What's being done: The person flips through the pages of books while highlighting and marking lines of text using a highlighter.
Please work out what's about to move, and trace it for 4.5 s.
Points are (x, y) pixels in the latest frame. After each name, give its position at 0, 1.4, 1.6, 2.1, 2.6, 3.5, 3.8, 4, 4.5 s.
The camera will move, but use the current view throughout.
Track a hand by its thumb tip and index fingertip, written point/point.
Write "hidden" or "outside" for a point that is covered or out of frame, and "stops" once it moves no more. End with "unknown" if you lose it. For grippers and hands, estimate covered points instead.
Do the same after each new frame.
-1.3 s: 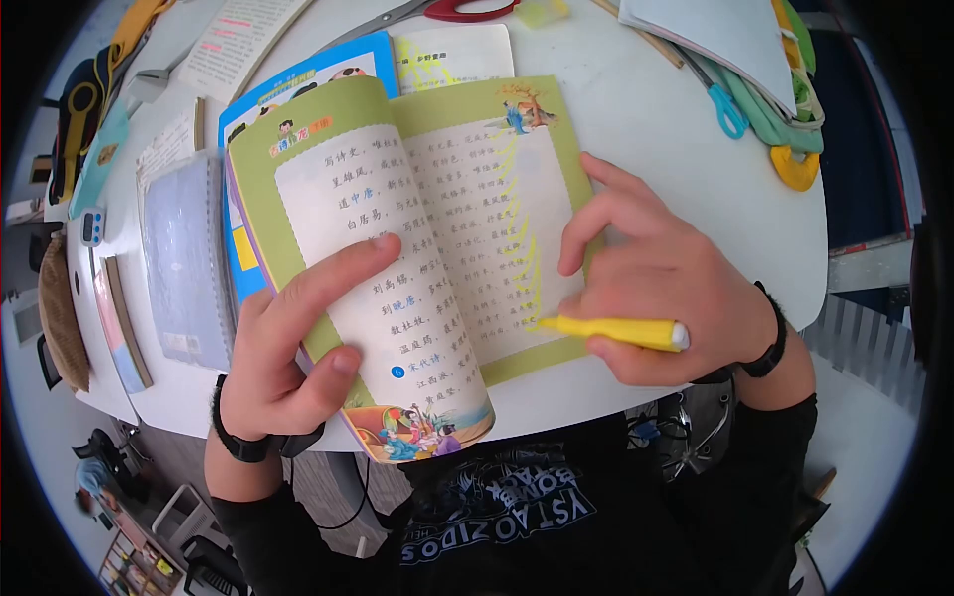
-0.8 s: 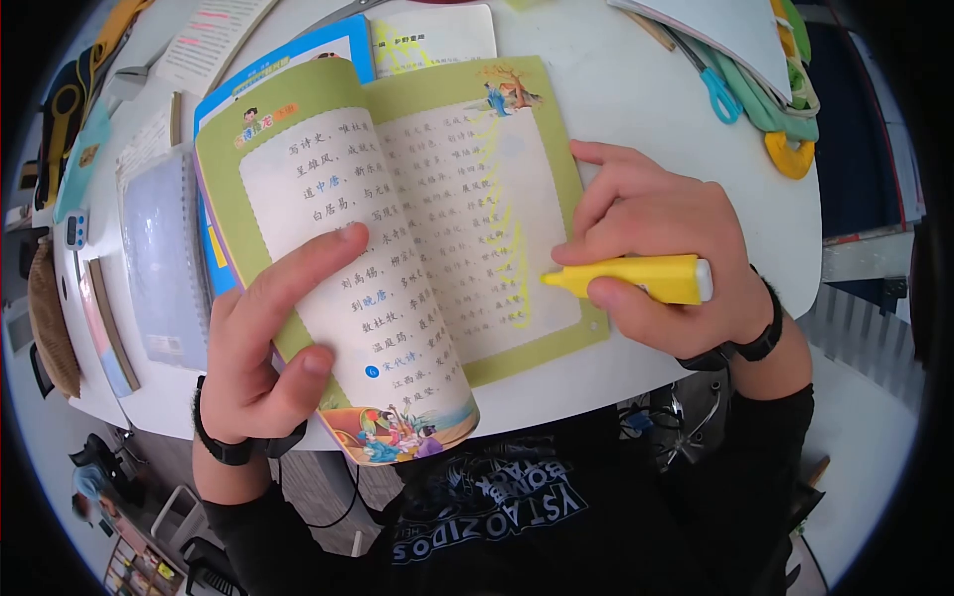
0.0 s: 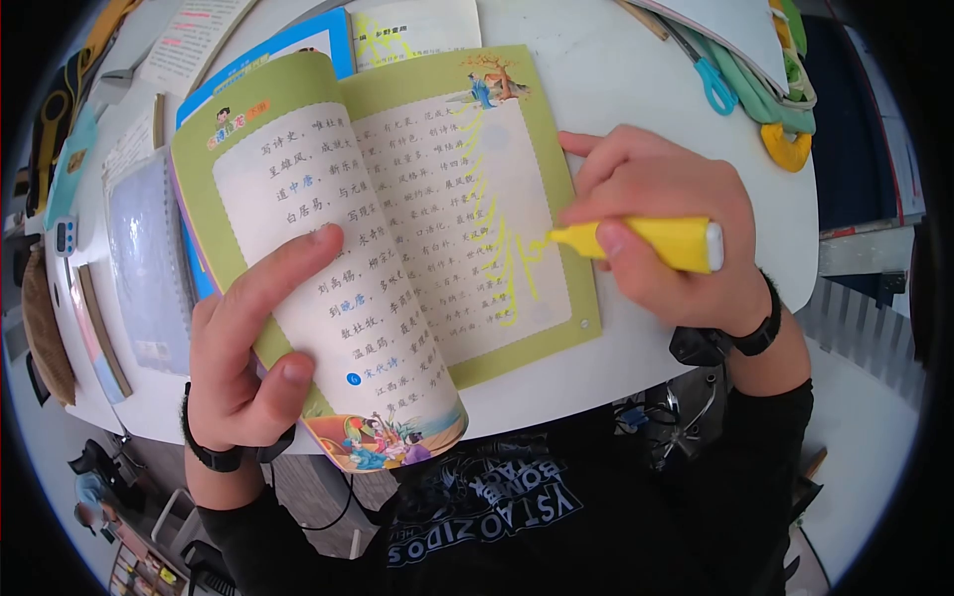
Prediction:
yellow highlighter: (641, 241) (626, 279) (627, 275) (641, 273) (648, 250) (694, 164) (690, 174) (632, 185) (624, 179)
open book with green-bordered pages: (388, 247) (386, 227) (375, 228) (377, 226) (381, 228) (376, 245) (373, 254) (384, 252) (397, 241)
left hand: (301, 364)/(320, 236) (372, 412)/(315, 214) (366, 419)/(313, 220) (362, 445)/(305, 213) (363, 449)/(305, 215) (240, 362)/(238, 206) (231, 384)/(223, 244) (276, 379)/(235, 251) (294, 328)/(309, 244)
right hand: (619, 238)/(586, 219) (572, 289)/(568, 250) (560, 273)/(578, 261) (587, 265)/(592, 259) (586, 230)/(595, 227) (646, 126)/(608, 104) (635, 149)/(614, 109) (586, 181)/(577, 132) (574, 178)/(583, 149)

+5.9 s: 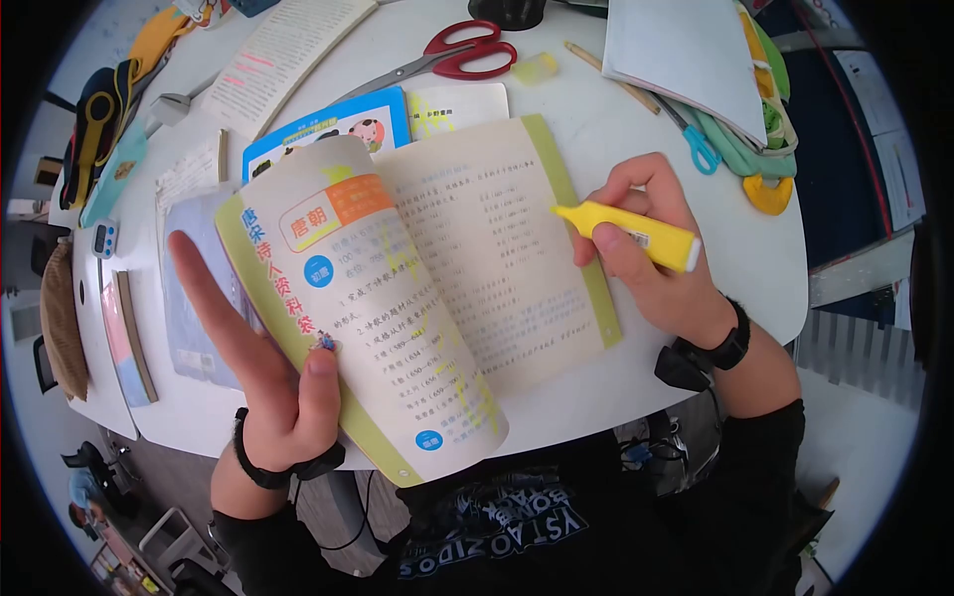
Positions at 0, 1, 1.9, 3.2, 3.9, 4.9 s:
yellow highlighter: (634, 234) (577, 255) (601, 222) (612, 240) (545, 314) (637, 214)
open book with green-bordered pages: (425, 276) (449, 290) (448, 291) (444, 287) stops
left hand: (306, 347)/(209, 239) (333, 378)/(366, 264) (349, 352)/(347, 258) (342, 346)/(351, 253) stops
right hand: (601, 230)/(602, 208) (580, 281)/(543, 226) (597, 244)/(573, 198) (602, 257)/(578, 217) (564, 342)/(521, 308) (641, 240)/(613, 194)

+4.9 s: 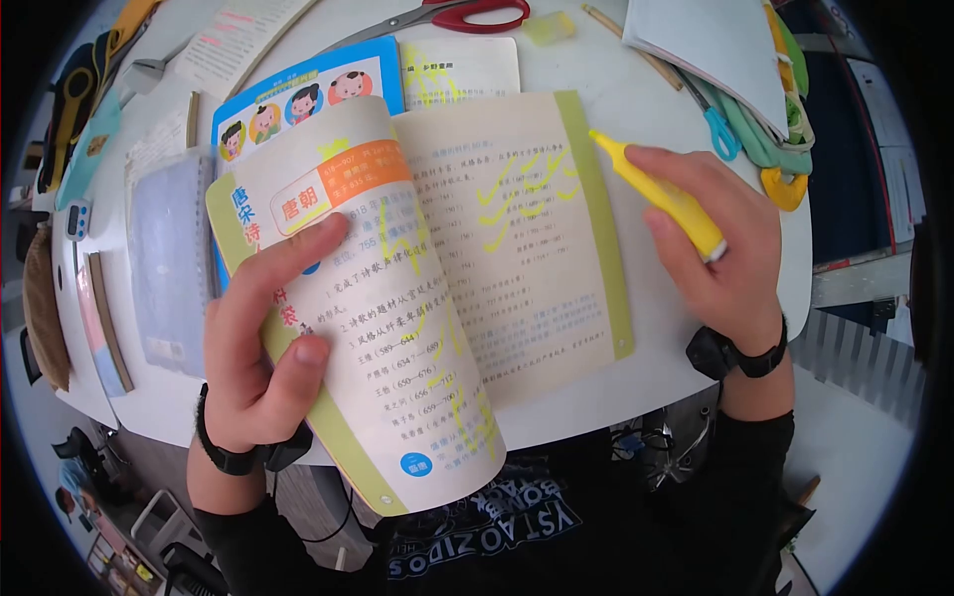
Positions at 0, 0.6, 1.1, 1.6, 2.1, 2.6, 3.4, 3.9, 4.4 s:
yellow highlighter: (665, 197) (606, 272) (672, 214) (615, 312) (650, 277) (654, 176) (648, 269) (629, 268) (632, 273)
open book with green-bordered pages: (435, 268) (438, 265) (443, 271) (440, 270) (440, 270) (439, 268) (413, 272) stops
left hand: (314, 342)/(326, 227) (314, 343)/(325, 231) (312, 344)/(318, 230) (310, 340)/(322, 228) (309, 341)/(315, 228) (308, 341)/(317, 230) (295, 326)/(306, 214) stops
right hand: (666, 226)/(641, 172) (608, 297)/(578, 248) (669, 221)/(650, 182) (617, 331)/(581, 299) (647, 289)/(621, 256) (650, 199)/(628, 145) (644, 285)/(619, 262) (622, 283)/(598, 254) (622, 288)/(603, 262)

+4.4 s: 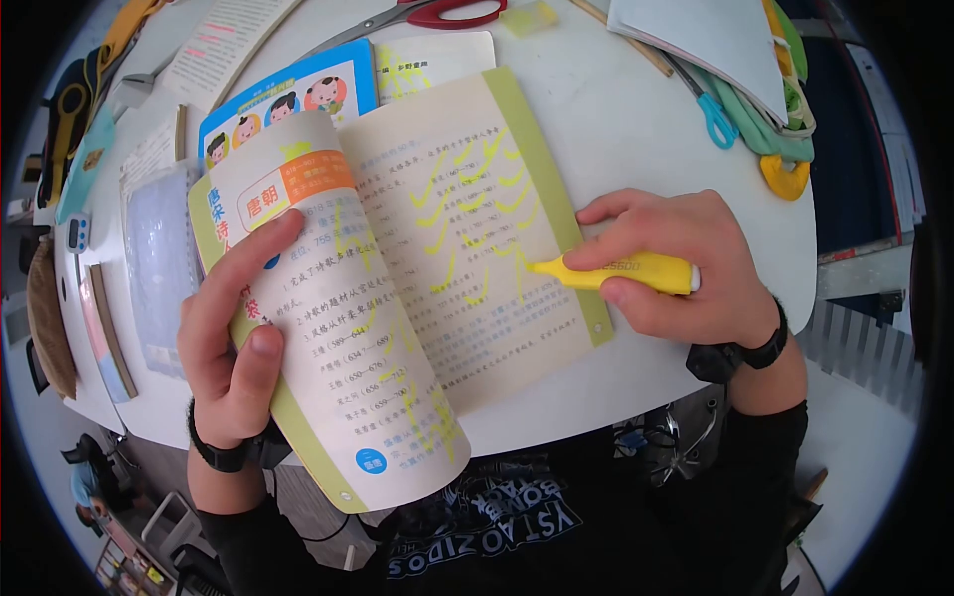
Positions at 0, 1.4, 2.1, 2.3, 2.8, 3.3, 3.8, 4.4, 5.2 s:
yellow highlighter: (619, 271) (639, 298) (634, 289) (633, 288) (633, 295) (641, 276) (638, 272) (676, 147) (631, 207)
open book with green-bordered pages: (388, 274) (389, 275) (386, 271) (387, 271) (385, 272) (387, 274) (386, 271) (390, 272) (446, 308)
left hand: (273, 334)/(285, 222) (268, 333)/(280, 221) (271, 331)/(283, 221) (268, 331)/(278, 220) (271, 334)/(281, 220) (269, 334)/(280, 220) (271, 337)/(280, 220) (269, 335)/(277, 222) (334, 412)/(350, 281)
right hand: (609, 287)/(587, 260) (627, 314)/(604, 295) (637, 307)/(608, 286) (617, 302)/(598, 281) (616, 309)/(600, 286) (637, 290)/(609, 269) (636, 286)/(609, 265) (687, 179)/(654, 117) (636, 229)/(594, 157)

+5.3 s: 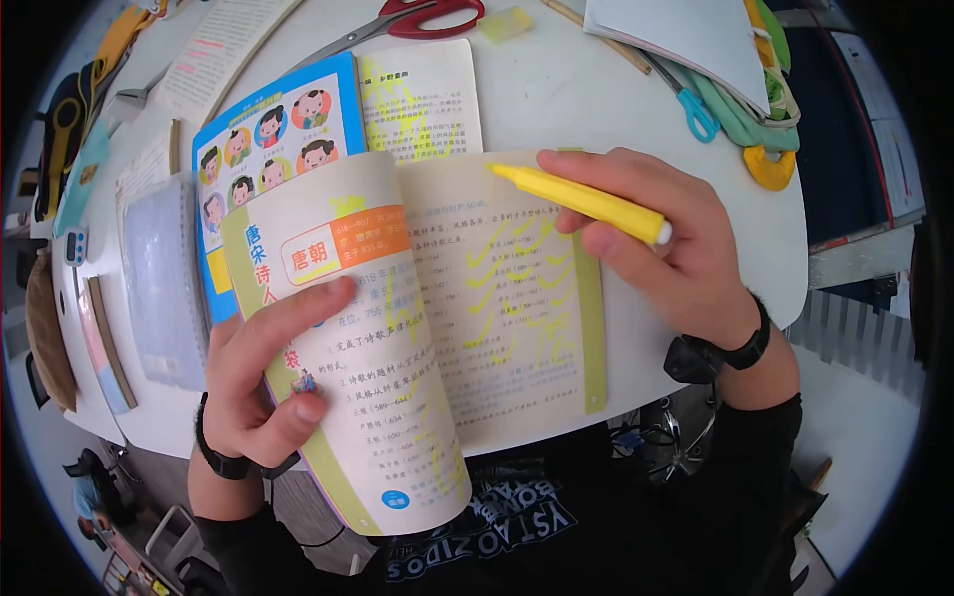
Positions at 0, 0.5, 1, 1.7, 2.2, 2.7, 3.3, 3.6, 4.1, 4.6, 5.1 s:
yellow highlighter: (586, 201) (565, 233) (557, 251) (592, 193) (600, 181) (612, 182) (628, 189) (621, 213) (633, 228) (697, 166) (631, 139)
right hand: (593, 233)/(549, 160) (580, 266)/(532, 199) (578, 275)/(523, 227) (604, 219)/(568, 163) (602, 206)/(577, 160) (613, 193)/(597, 163) (635, 195)/(609, 163) (622, 219)/(607, 183) (641, 231)/(613, 202) (686, 187)/(675, 138) (625, 170)/(596, 106)

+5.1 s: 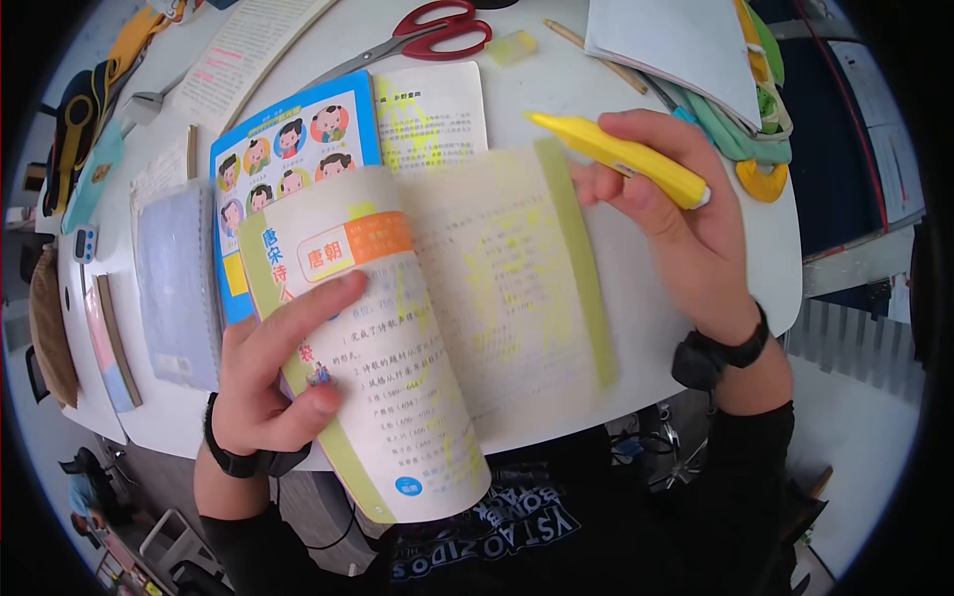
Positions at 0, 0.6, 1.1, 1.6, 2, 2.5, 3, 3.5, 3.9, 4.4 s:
yellow highlighter: (625, 158) (593, 251) (564, 378) (553, 395) (562, 332) (543, 346) (569, 286) (555, 370) (563, 367) (582, 329)
open book with green-bordered pages: (435, 307) (421, 336) (413, 344) (411, 328) (410, 324) (411, 322) (418, 313) stops
left hand: (339, 400)/(348, 280) (279, 389)/(337, 261) (264, 365)/(337, 265) (276, 358)/(338, 266) (280, 353)/(337, 266) stops
right hand: (619, 186)/(594, 128) (579, 273)/(557, 216) (532, 406)/(507, 367) (522, 428)/(493, 379) (533, 366)/(509, 328) (532, 372)/(501, 333) (551, 316)/(525, 276) (533, 390)/(524, 349) (532, 379)/(528, 342) (553, 351)/(548, 319)

